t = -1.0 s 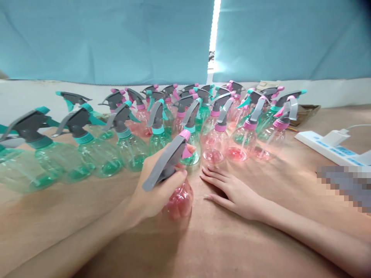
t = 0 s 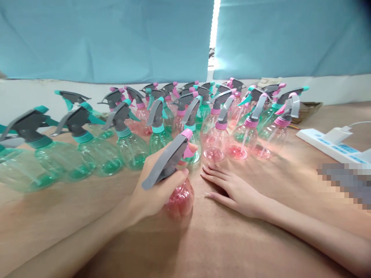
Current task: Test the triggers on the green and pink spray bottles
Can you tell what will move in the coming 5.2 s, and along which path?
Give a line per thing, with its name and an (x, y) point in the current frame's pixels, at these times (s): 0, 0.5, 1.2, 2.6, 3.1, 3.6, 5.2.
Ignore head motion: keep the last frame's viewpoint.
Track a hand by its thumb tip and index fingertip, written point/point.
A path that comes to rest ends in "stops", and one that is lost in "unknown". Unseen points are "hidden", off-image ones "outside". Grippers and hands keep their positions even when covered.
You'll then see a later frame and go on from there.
pink spray bottle with grey head: (178, 183) (179, 185) (179, 185) (192, 183) (194, 181) (196, 180) hidden
left hand: (183, 167)/(191, 156) (190, 171)/(195, 153) (188, 173)/(188, 166) (199, 168)/(210, 148) unknown
right hand: (207, 197)/(201, 175) (208, 198)/(200, 175) (208, 197)/(200, 174) (214, 197)/(206, 174) (219, 198)/(210, 175) (220, 200)/(210, 174) (221, 203)/(211, 174)

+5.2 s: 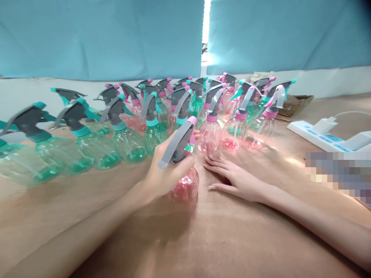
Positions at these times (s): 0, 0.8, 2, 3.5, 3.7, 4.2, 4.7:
right hand: (211, 190)/(203, 165) (211, 193)/(203, 165) stops

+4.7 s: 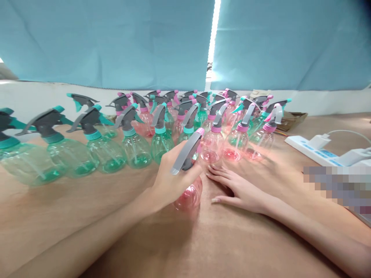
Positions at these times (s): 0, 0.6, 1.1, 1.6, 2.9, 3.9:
pink spray bottle with grey head: (188, 177) (197, 192) (228, 192) (297, 195) (291, 133) (292, 140)
left hand: (195, 163)/(197, 162) (203, 176)/(208, 174) (241, 173)/(241, 154) (328, 203)/(295, 152) (253, 195)/(253, 176) (212, 210)/(213, 189)
right hand: (215, 204)/(206, 174) (211, 226)/(202, 185) (224, 233)/(221, 177) (288, 228)/(282, 179) (286, 144)/(283, 125) (225, 209)/(219, 181)

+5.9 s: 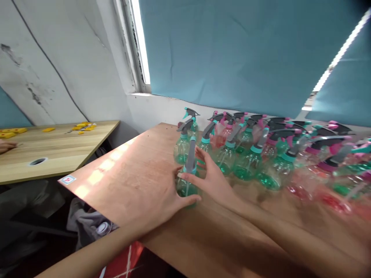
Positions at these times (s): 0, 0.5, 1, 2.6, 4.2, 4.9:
green spray bottle with grey head: (188, 175) (298, 209) outside outside outside outside
left hand: (198, 195)/(186, 170) (323, 248)/(288, 193) outside/(368, 212) (300, 227)/(297, 206) stops
right hand: (183, 176)/(194, 148) (291, 187)/(287, 170) outside (370, 192)/(350, 197) (363, 207)/(335, 185) (365, 209)/(354, 209)

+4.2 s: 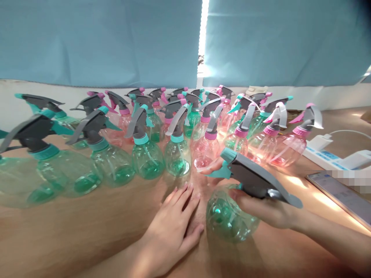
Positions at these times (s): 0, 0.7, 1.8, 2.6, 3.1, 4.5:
right hand: (227, 193)/(204, 177) (231, 190)/(225, 193) (228, 188)/(206, 171) (230, 189)/(210, 167) (233, 190)/(227, 189) (228, 189)/(213, 172)

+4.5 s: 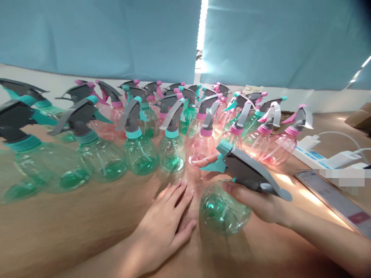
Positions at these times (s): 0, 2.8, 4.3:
green spray bottle with grey head: (229, 195) (229, 195) (235, 201)
right hand: (221, 186)/(207, 169) (222, 185)/(209, 175) (221, 182)/(216, 179)

